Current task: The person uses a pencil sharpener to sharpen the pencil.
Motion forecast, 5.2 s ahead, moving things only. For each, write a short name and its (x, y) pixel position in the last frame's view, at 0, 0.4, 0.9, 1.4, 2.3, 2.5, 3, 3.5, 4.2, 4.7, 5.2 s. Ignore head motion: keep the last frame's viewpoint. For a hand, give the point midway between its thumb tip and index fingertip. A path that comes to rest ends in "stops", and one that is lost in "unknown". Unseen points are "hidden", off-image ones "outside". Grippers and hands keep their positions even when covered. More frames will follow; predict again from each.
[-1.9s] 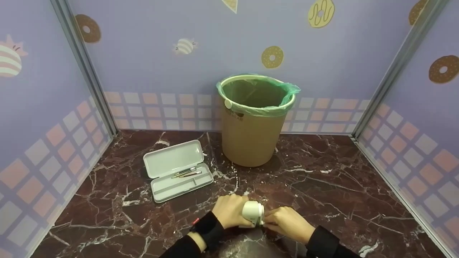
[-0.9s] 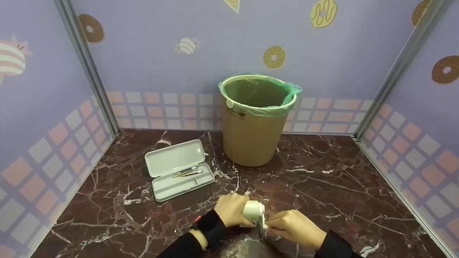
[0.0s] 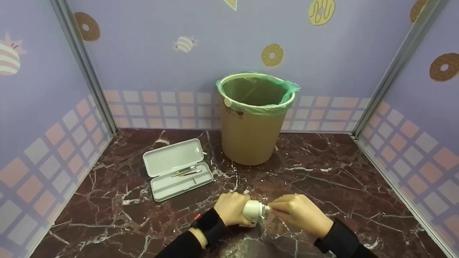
right hand: (268, 208) (266, 198) (263, 191) (261, 195) (263, 218) (263, 220) (265, 226) (266, 221) (265, 194) (262, 194) (264, 204)

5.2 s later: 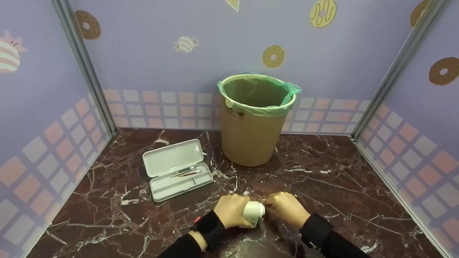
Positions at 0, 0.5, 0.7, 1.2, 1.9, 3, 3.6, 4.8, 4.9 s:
right hand: (263, 206) (263, 219) (263, 222) (265, 227) (268, 210) (262, 202) (262, 218) (267, 207) (267, 203)

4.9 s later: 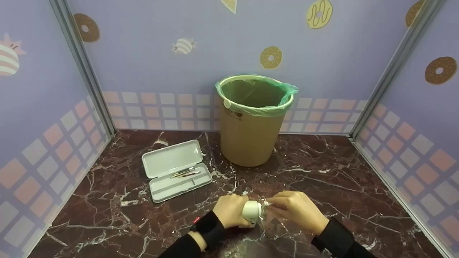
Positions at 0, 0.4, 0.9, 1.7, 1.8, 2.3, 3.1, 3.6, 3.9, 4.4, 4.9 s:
left hand: (245, 213) (244, 213) (245, 214) (246, 213) (246, 214) (246, 214) (245, 214) (247, 214) (243, 203) (227, 208) (227, 207)
right hand: (266, 203) (263, 192) (259, 200) (260, 216) (260, 217) (261, 218) (253, 207) (249, 208) stops

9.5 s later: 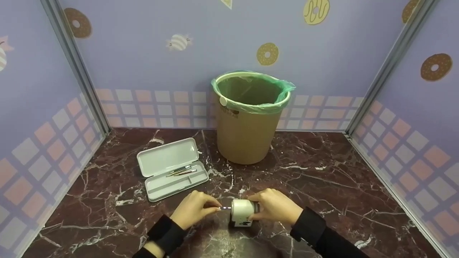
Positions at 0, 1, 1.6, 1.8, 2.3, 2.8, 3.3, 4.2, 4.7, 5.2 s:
dark blue pencil: (226, 208) (226, 208) (226, 208) (225, 208) (225, 208) (225, 209) (225, 209) (224, 208) (212, 207) (221, 197)
left hand: (218, 205) (218, 205) (217, 205) (217, 205) (216, 206) (216, 206) (216, 206) (213, 205) (201, 205) (212, 198)

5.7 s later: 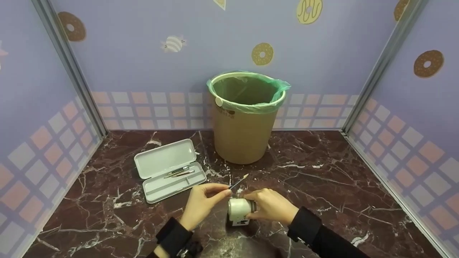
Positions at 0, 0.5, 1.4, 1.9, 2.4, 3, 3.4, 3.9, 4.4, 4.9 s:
dark blue pencil: (237, 183) (247, 180) (253, 182) (251, 184) (249, 193) (244, 195) (239, 192) (235, 194) (239, 189) (242, 181)
left hand: (228, 187) (238, 184) (243, 186) (241, 190) (235, 188) (238, 193) (232, 191) (224, 193) (173, 186) (150, 187)
right hand: (242, 206) (241, 203) (247, 183) (245, 183) (245, 190) (247, 193) (244, 190) (245, 191) (252, 186) (252, 179)

